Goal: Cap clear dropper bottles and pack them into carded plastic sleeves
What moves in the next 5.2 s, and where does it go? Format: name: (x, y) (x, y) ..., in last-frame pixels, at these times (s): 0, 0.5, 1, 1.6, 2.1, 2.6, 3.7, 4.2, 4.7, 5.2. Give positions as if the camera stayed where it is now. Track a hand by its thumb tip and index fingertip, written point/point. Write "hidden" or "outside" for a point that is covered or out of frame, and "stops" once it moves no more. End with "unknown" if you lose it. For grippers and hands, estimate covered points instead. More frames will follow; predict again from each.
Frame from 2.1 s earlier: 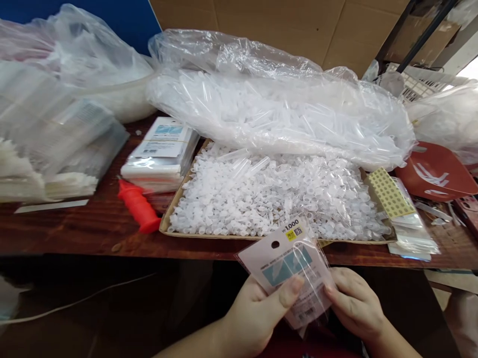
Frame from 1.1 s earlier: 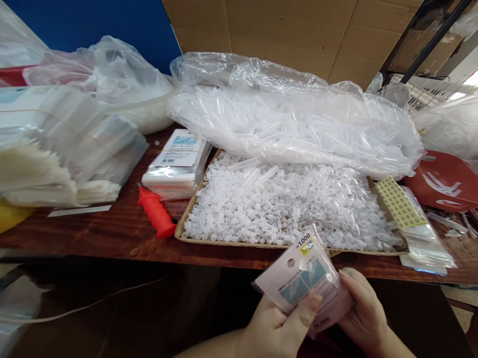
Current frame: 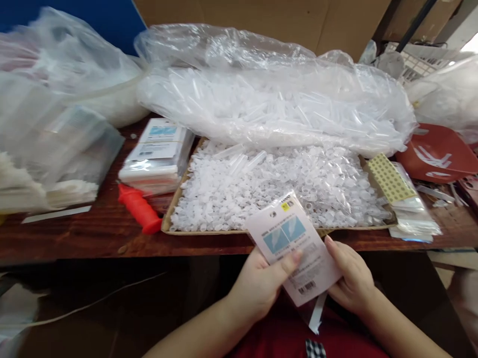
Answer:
carded clear plastic sleeve with dropper bottles: (294, 249) (301, 249) (305, 250) (314, 237) (308, 230) (309, 233) (310, 231) (313, 233) (312, 229) (310, 227)
white adhesive backing strip: (317, 312) (339, 314) (341, 317) (328, 302) (321, 288) (324, 303) (308, 290) (311, 297) (307, 291) (307, 290)
left hand: (303, 252)/(306, 239) (311, 249)/(309, 230) (326, 254)/(319, 238) (325, 265)/(315, 235) (317, 258)/(312, 234) (315, 263)/(311, 242) (306, 266)/(310, 246) (304, 264)/(309, 245) (303, 262)/(308, 248) (304, 258)/(308, 248)
right hand: (325, 268)/(329, 239) (335, 269)/(339, 242) (337, 267)/(335, 243) (333, 259)/(336, 232) (335, 277)/(332, 238) (339, 275)/(331, 241) (320, 275)/(319, 240) (317, 273)/(322, 229) (315, 272)/(322, 230) (319, 269)/(317, 232)

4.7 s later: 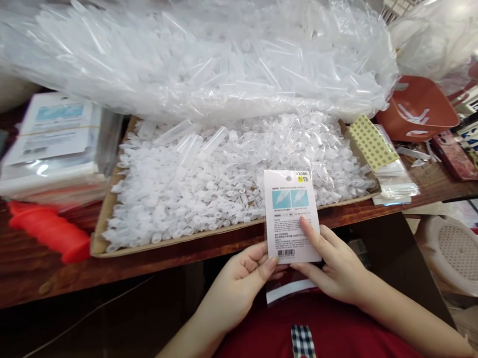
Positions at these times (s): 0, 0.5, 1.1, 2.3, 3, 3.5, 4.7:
carded clear plastic sleeve with dropper bottles: (292, 217) (290, 215) (284, 204) (288, 209) (290, 190) (292, 176) hidden
white adhesive backing strip: (291, 289) (291, 289) (292, 280) (293, 280) (296, 275) hidden (361, 223)
left hand: (285, 257)/(290, 237) (284, 254)/(290, 239) (279, 247)/(285, 227) (288, 250)/(292, 232) (286, 244)/(295, 222) (290, 237)/(301, 210) unknown
right hand: (300, 262)/(302, 219) (304, 258)/(297, 222) (310, 251)/(302, 220) (304, 250)/(300, 219) (310, 288)/(294, 288) (299, 277)/(281, 271) (392, 211)/(399, 214)

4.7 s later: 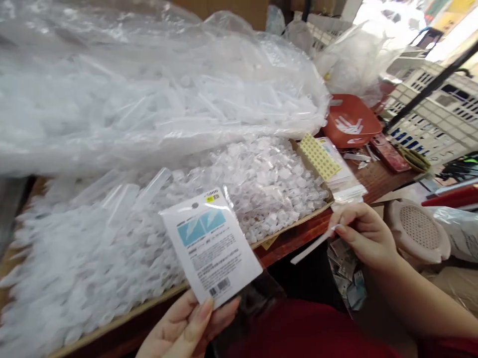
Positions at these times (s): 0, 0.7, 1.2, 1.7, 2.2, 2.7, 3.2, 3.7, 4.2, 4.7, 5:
carded clear plastic sleeve with dropper bottles: hidden hidden (228, 245) (222, 253) (223, 256) (222, 257) (225, 258) (231, 254) (233, 253) (234, 252) (231, 257)
right hand: (337, 227)/(344, 229) (350, 108)/(353, 101) (290, 263)/(283, 257) (249, 355)/(248, 349) (230, 309)/(238, 312) (228, 301)/(239, 307) (252, 349)/(261, 347) (243, 327)/(252, 329) (234, 304)/(248, 313) (233, 302)/(246, 310) (228, 301)/(246, 312)

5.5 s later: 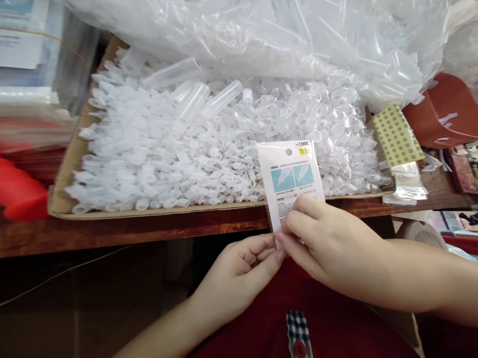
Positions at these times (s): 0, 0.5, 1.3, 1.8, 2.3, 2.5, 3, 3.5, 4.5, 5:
carded clear plastic sleeve with dropper bottles: (292, 193) (293, 193) (288, 202) (287, 206) (285, 204) (284, 205) (281, 201) (281, 201) (276, 204) (278, 211)
left hand: (298, 256)/(307, 237) (291, 248)/(303, 237) (277, 237)/(295, 236) (272, 230)/(274, 256) (272, 239)/(285, 220) (277, 257)/(283, 219) (289, 268)/(291, 225) (285, 259)/(292, 226) (276, 251)/(285, 226) (276, 252)/(280, 234)
right hand: (283, 233)/(295, 249) (281, 232)/(292, 236) (282, 248)/(285, 255) (283, 259)/(278, 259) (287, 255)/(286, 261) (282, 247)/(280, 257) (277, 243)/(279, 254) (277, 242)/(277, 254) (280, 259)/(285, 239) (311, 263)/(313, 260)

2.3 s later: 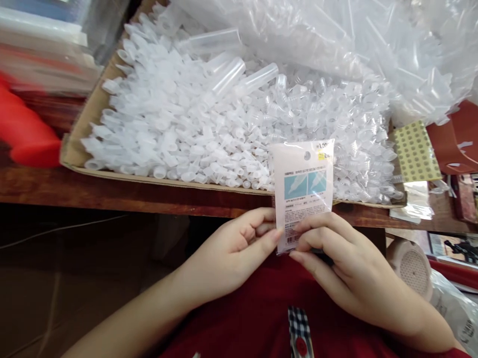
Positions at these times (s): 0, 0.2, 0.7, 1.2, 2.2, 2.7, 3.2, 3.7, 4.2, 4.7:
carded clear plastic sleeve with dropper bottles: (304, 198) (303, 199) (300, 194) (300, 195) (297, 197) (292, 204) (284, 204) (278, 201) (319, 248) (318, 263)
left hand: (287, 230)/(300, 214) (289, 250)/(301, 213) (301, 262)/(307, 220) (298, 253)/(307, 222) (290, 244)/(303, 220) (286, 245)/(293, 228) (295, 252)/(293, 251) (289, 233)/(290, 236) (327, 229)/(315, 235) (313, 234)/(306, 254)
right hand: (301, 249)/(298, 255) (296, 240)/(292, 251) (292, 235)/(291, 247) (293, 234)/(290, 247) (296, 252)/(302, 232) (318, 262)/(321, 259) (323, 247)/(323, 252) (320, 240)/(317, 245) (330, 256)/(330, 261) (339, 265)/(342, 272)

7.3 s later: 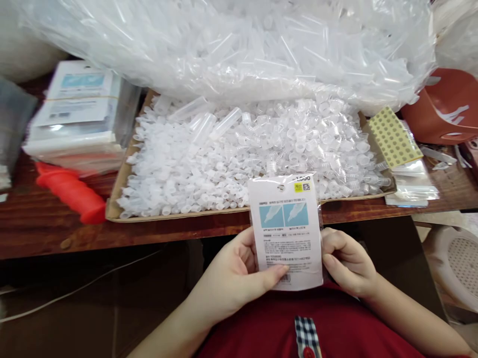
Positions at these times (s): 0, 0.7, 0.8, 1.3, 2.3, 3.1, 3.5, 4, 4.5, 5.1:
carded clear plastic sleeve with dropper bottles: (286, 234) (289, 233) (289, 234) (292, 237) (293, 232) (323, 233) (328, 269) (351, 277) (299, 281) (297, 313)
left hand: (290, 271)/(287, 234) (286, 268)/(292, 242) (284, 269)/(293, 244) (282, 271)/(297, 243) (289, 267)/(296, 226) (338, 274)/(337, 255) (323, 273)/(342, 246) (334, 263)/(358, 240) (334, 279)/(329, 266) (322, 285)/(344, 280)
right hand: (327, 256)/(326, 264) (321, 252)/(323, 259) (322, 252)/(324, 260) (329, 256)/(330, 264) (328, 255)/(328, 263) (377, 277)/(379, 275) (358, 271)/(364, 254) (371, 268)/(386, 255) (376, 287)/(355, 281) (342, 304)/(338, 293)

